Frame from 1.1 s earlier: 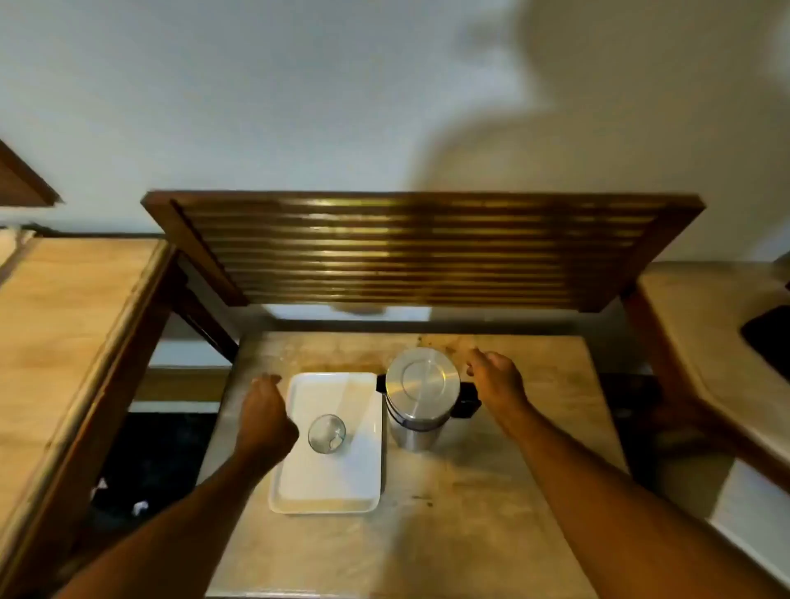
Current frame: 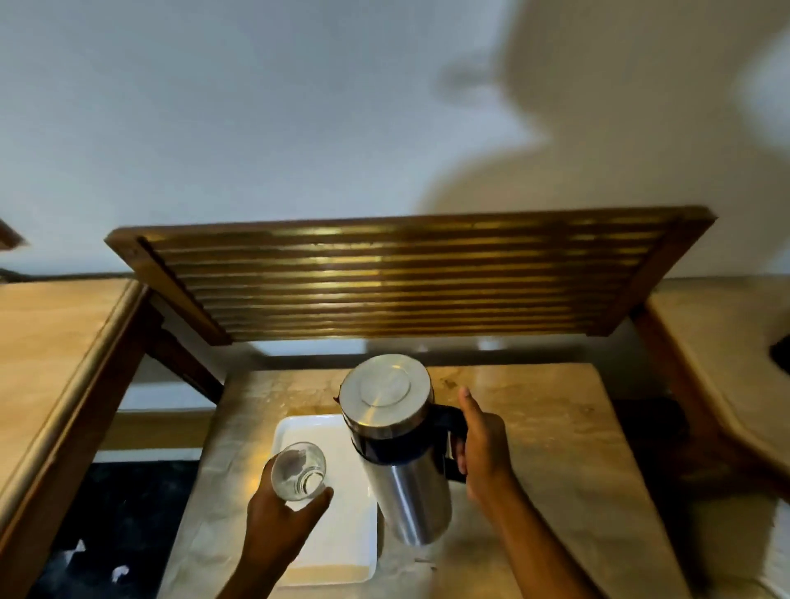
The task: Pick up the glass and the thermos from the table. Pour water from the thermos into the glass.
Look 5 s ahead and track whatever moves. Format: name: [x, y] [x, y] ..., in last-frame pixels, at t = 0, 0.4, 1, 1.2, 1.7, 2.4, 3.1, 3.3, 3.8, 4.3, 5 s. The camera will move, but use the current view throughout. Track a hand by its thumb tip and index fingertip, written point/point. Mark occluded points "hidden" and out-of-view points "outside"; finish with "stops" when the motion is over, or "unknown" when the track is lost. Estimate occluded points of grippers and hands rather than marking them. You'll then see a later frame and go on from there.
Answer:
clear drinking glass: [300, 475] [134, 405] hidden hidden hidden hidden hidden hidden hidden hidden hidden
steel thermos with dark blue handle: [400, 451] [238, 360] hidden hidden hidden hidden hidden hidden hidden hidden hidden
left hand: [332, 497]/[300, 459] [226, 423]/[166, 349] unknown
right hand: [460, 390]/[451, 441] outside/[478, 210] unknown

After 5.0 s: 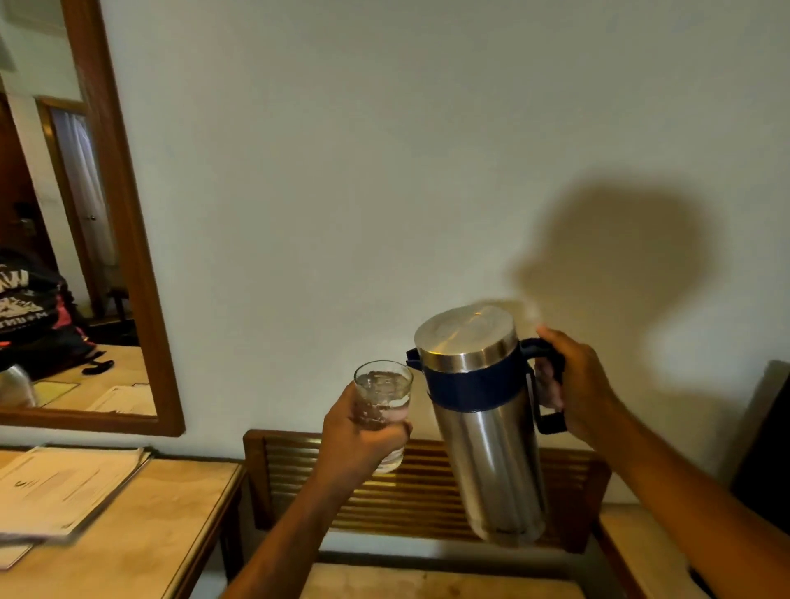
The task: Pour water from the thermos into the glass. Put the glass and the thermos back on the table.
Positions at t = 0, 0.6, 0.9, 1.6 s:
clear drinking glass: [384, 415] [353, 549] outside outside
steel thermos with dark blue handle: [485, 426] [436, 556] outside outside
left hand: [411, 432]/[396, 388] [370, 580]/[359, 534] outside outside
right hand: [538, 327]/[545, 377] [497, 545]/[484, 560] outside outside

